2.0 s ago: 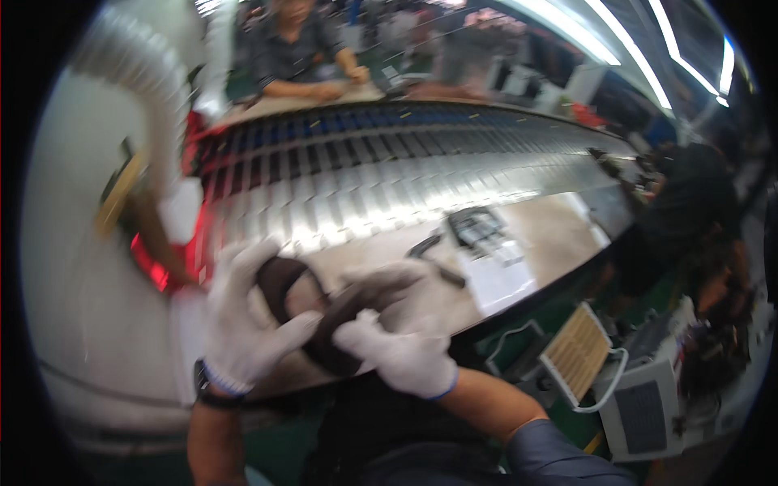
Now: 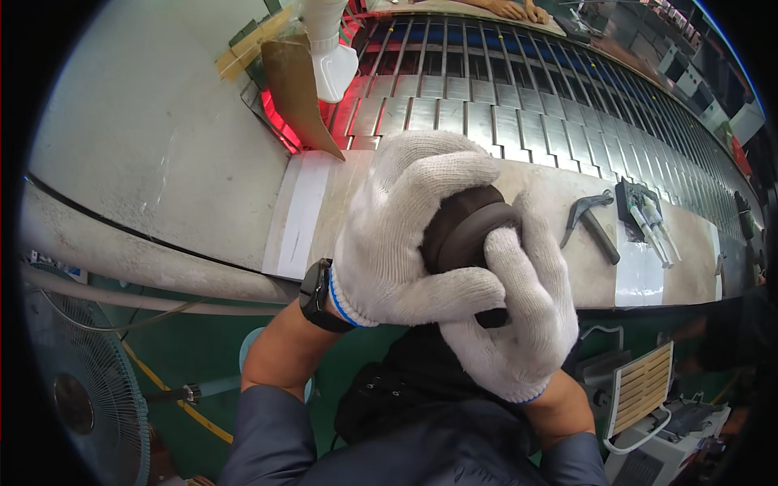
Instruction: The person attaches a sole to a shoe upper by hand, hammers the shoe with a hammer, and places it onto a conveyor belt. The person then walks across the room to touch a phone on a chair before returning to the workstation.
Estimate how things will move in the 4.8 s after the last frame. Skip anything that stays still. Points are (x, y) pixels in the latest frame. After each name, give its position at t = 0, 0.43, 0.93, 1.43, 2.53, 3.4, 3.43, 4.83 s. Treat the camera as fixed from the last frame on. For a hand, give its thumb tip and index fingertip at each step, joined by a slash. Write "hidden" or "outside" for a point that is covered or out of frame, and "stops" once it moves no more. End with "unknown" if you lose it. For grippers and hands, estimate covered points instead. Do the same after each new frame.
brown leather shoe upper on green last: (457, 214) (422, 246) (385, 269) (433, 286) (456, 286) (461, 285) (462, 285) (475, 278)
dark brown rubber sole: (477, 241) (430, 278) (365, 307) (433, 323) (456, 315) (464, 313) (465, 314) (481, 308)
left hand: (494, 302)/(479, 159) (413, 288)/(427, 210) (346, 312)/(351, 271) (386, 324)/(395, 277) (440, 328)/(430, 287) (427, 314)/(428, 289) (428, 315)/(429, 290) (436, 321)/(429, 292)
right hand: (456, 280)/(491, 226) (454, 294)/(475, 249) (395, 321)/(394, 289) (487, 310)/(495, 282) (480, 318)/(495, 291) (491, 317)/(506, 285) (491, 315)/(506, 285) (519, 293)/(511, 256)

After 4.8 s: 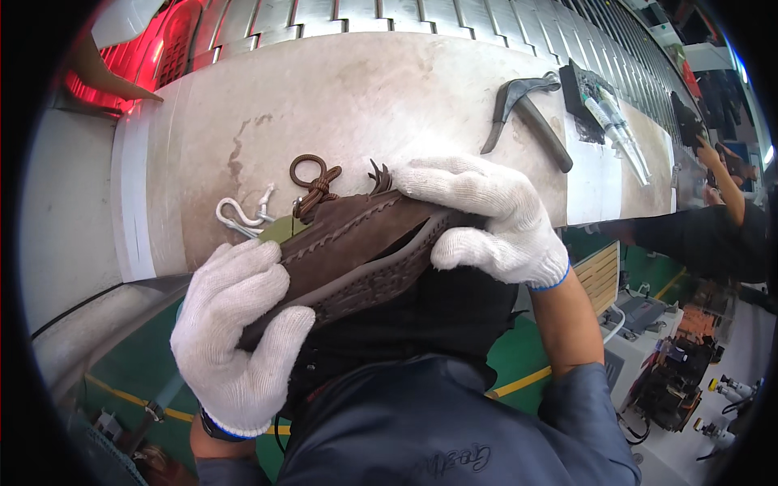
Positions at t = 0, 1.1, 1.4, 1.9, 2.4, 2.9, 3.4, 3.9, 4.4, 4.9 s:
brown leather shoe upper on green last: (346, 233) (336, 243) (320, 230) (356, 218) (358, 228) (366, 241) (363, 235) (366, 239) (360, 204) (366, 216)
dark brown rubber sole: (365, 282) (356, 286) (342, 288) (401, 211) (416, 230) (416, 237) (407, 238) (409, 242) (410, 206) (411, 208)
left hand: (304, 310)/(275, 277) (303, 308)/(282, 274) (243, 290)/(238, 262) (355, 50)/(356, 64) (373, 84)/(387, 60) (399, 167)/(403, 88) (378, 122)/(394, 88) (363, 118)/(395, 70) (342, 82)/(378, 36) (351, 85)/(389, 35)
right hand: (426, 244)/(404, 182) (386, 276)/(380, 182) (373, 218)/(377, 178) (404, 135)/(399, 120) (394, 181)/(401, 80) (427, 187)/(404, 98) (389, 99)/(376, 96) (382, 101)/(368, 98) (391, 91)/(382, 88) (392, 118)/(385, 96)

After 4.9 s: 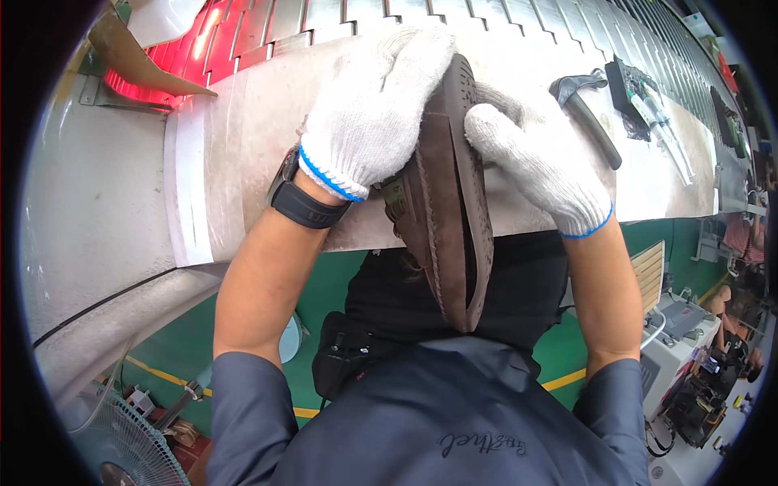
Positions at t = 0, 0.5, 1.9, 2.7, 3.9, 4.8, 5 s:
brown leather shoe upper on green last: (432, 207) (438, 218) (435, 212) (438, 213) (446, 211) (437, 182) (444, 185)
dark brown rubber sole: (474, 200) (481, 211) (488, 225) (479, 216) (492, 210) (483, 187) (488, 187)
cobbler's hammer with dark handle: (574, 101) (574, 101) (574, 101) (574, 101) (574, 101) (576, 317) (563, 334)
left hand: (414, 82)/(447, 36) (459, 90)/(466, 58) (476, 61)/(461, 71) (479, 55)/(469, 62) (473, 57)/(468, 63) (404, 58)/(437, 35) (415, 60)/(446, 37)
right hand: (456, 115)/(445, 93) (458, 117)/(445, 94) (460, 170)/(467, 107) (469, 193)/(487, 131) (474, 254)/(496, 170) (544, 323)/(559, 278) (532, 343)/(542, 302)

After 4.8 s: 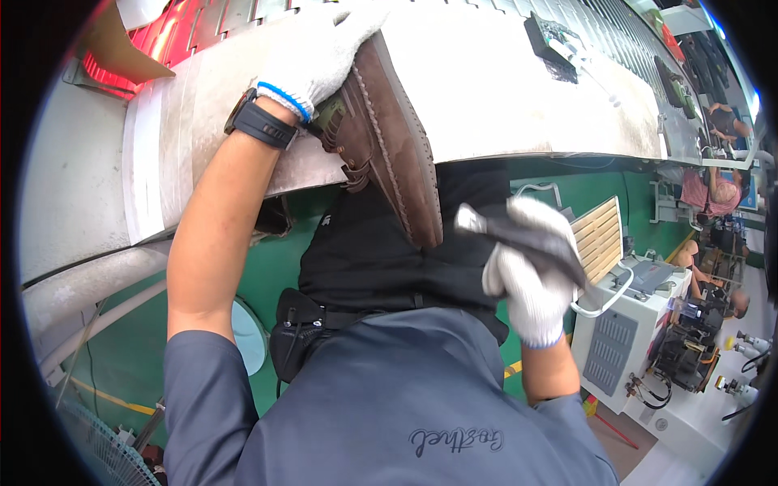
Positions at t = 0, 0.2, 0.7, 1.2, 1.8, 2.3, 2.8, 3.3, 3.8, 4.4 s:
brown leather shoe upper on green last: (371, 140) (378, 140) (382, 143) (384, 144) (381, 140) (384, 119) (384, 18) (422, 90) (357, 68) (366, 61)
dark brown rubber sole: (416, 140) (419, 137) (422, 137) (426, 146) (418, 134) (425, 118) (438, 27) (454, 164) (405, 86) (397, 72)
cobbler's hammer with dark handle: (529, 241) (515, 245) (532, 155) (500, 56) outside (493, 50) (665, 103) (641, 152) (509, 154) (573, 173)
left hand: (335, 32)/(364, 10) (344, 32)/(372, 11) (390, 26)/(381, 15) (362, 37)/(375, 11) (358, 50)/(362, 21) (378, 2)/outside (475, 97)/outside (487, 185)/(488, 82) (433, 193)/(403, 132) (410, 181)/(358, 48)
right hand: (495, 249)/(502, 204) (484, 258)/(483, 213) (476, 193)/(450, 152) (438, 85)/(418, 68) outside/(425, 3) (461, 22)/(424, 32) (631, 61)/(590, 18) (617, 114)/(565, 77) (463, 145)/(428, 135) (538, 159)/(521, 121)

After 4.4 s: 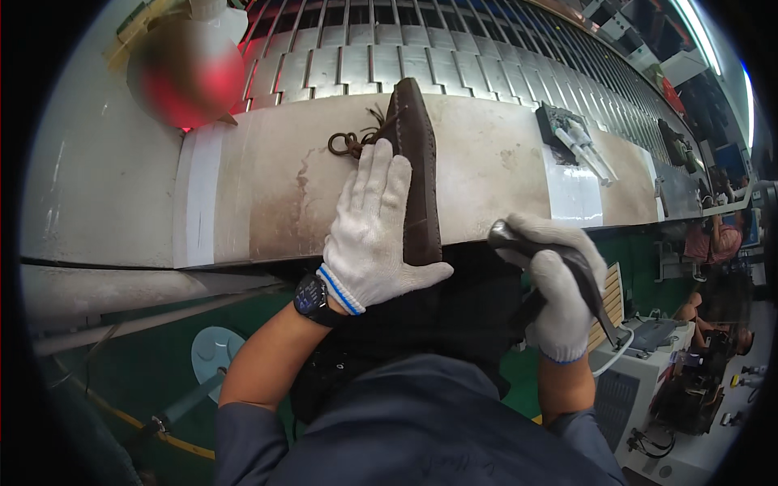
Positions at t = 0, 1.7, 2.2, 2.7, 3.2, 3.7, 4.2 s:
brown leather shoe upper on green last: (410, 158) (434, 150) (433, 148) (486, 93) (504, 124) (532, 276) (354, 217)
dark brown rubber sole: (433, 170) (452, 159) (452, 149) (517, 97) (531, 131) (551, 287) (402, 228)
cobbler's hammer with dark handle: (559, 259) (523, 106) (517, 90) (589, 106) (663, 159) (690, 242) (551, 174)
left hand: (434, 258)/(407, 151) (449, 167)/(437, 96) (451, 170)/(428, 96) (508, 171)/(492, 2) (526, 178)/(529, 70) (519, 276)/(593, 176) (388, 269)/(376, 122)
right hand: (534, 250)/(524, 221) (501, 107)/(484, 105) (493, 85)/(476, 82) (607, 100)/(552, 76) (665, 155)/(615, 112) (712, 251)/(661, 182) (516, 176)/(513, 143)

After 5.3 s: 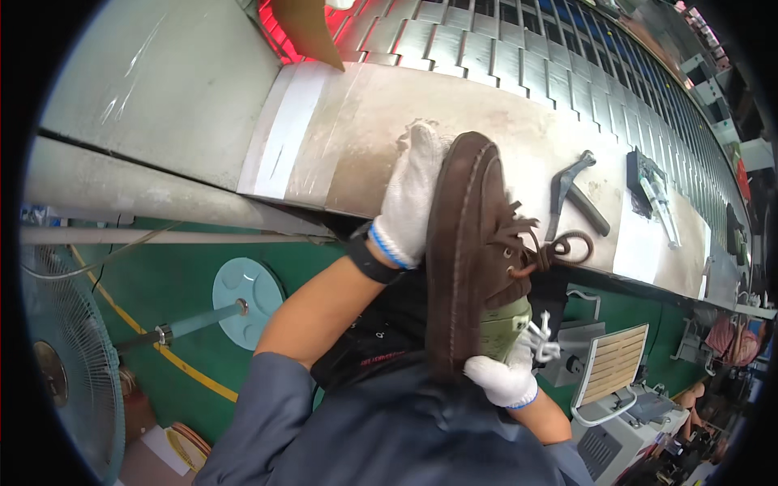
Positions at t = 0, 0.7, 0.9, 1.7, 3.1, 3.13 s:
brown leather shoe upper on green last: (484, 249) (476, 292) (474, 290) (515, 297) (586, 65) (586, 65)
dark brown rubber sole: (440, 249) (473, 249) (471, 248) (488, 268) (566, 69) (566, 69)
left hand: (382, 128)/(479, 145) (431, 309)/(491, 240) (447, 302)/(491, 239) (491, 286)/(493, 273) (461, 204)/(467, 186) (460, 203)/(466, 184)
right hand: (467, 364)/(475, 289) (463, 331)/(525, 289) (469, 334)/(513, 290) (545, 360)/(546, 291) (564, 114)/(563, 116) (563, 113)/(562, 115)

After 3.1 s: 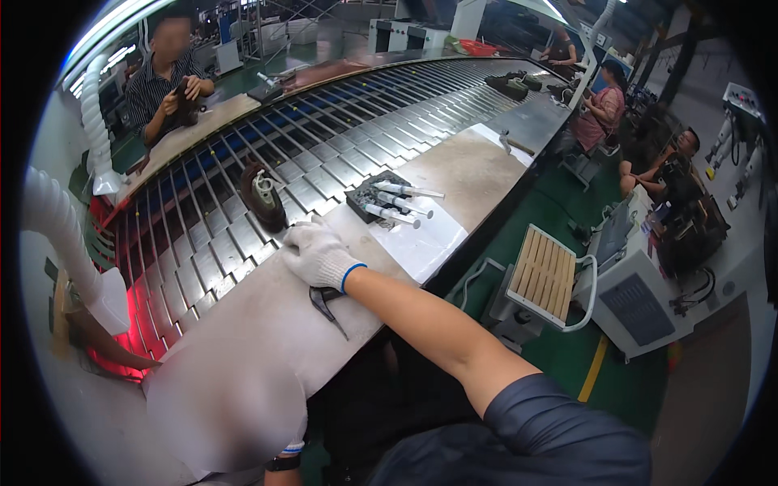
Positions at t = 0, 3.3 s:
left hand: (291, 377)/(279, 367) (262, 429)/(251, 416)

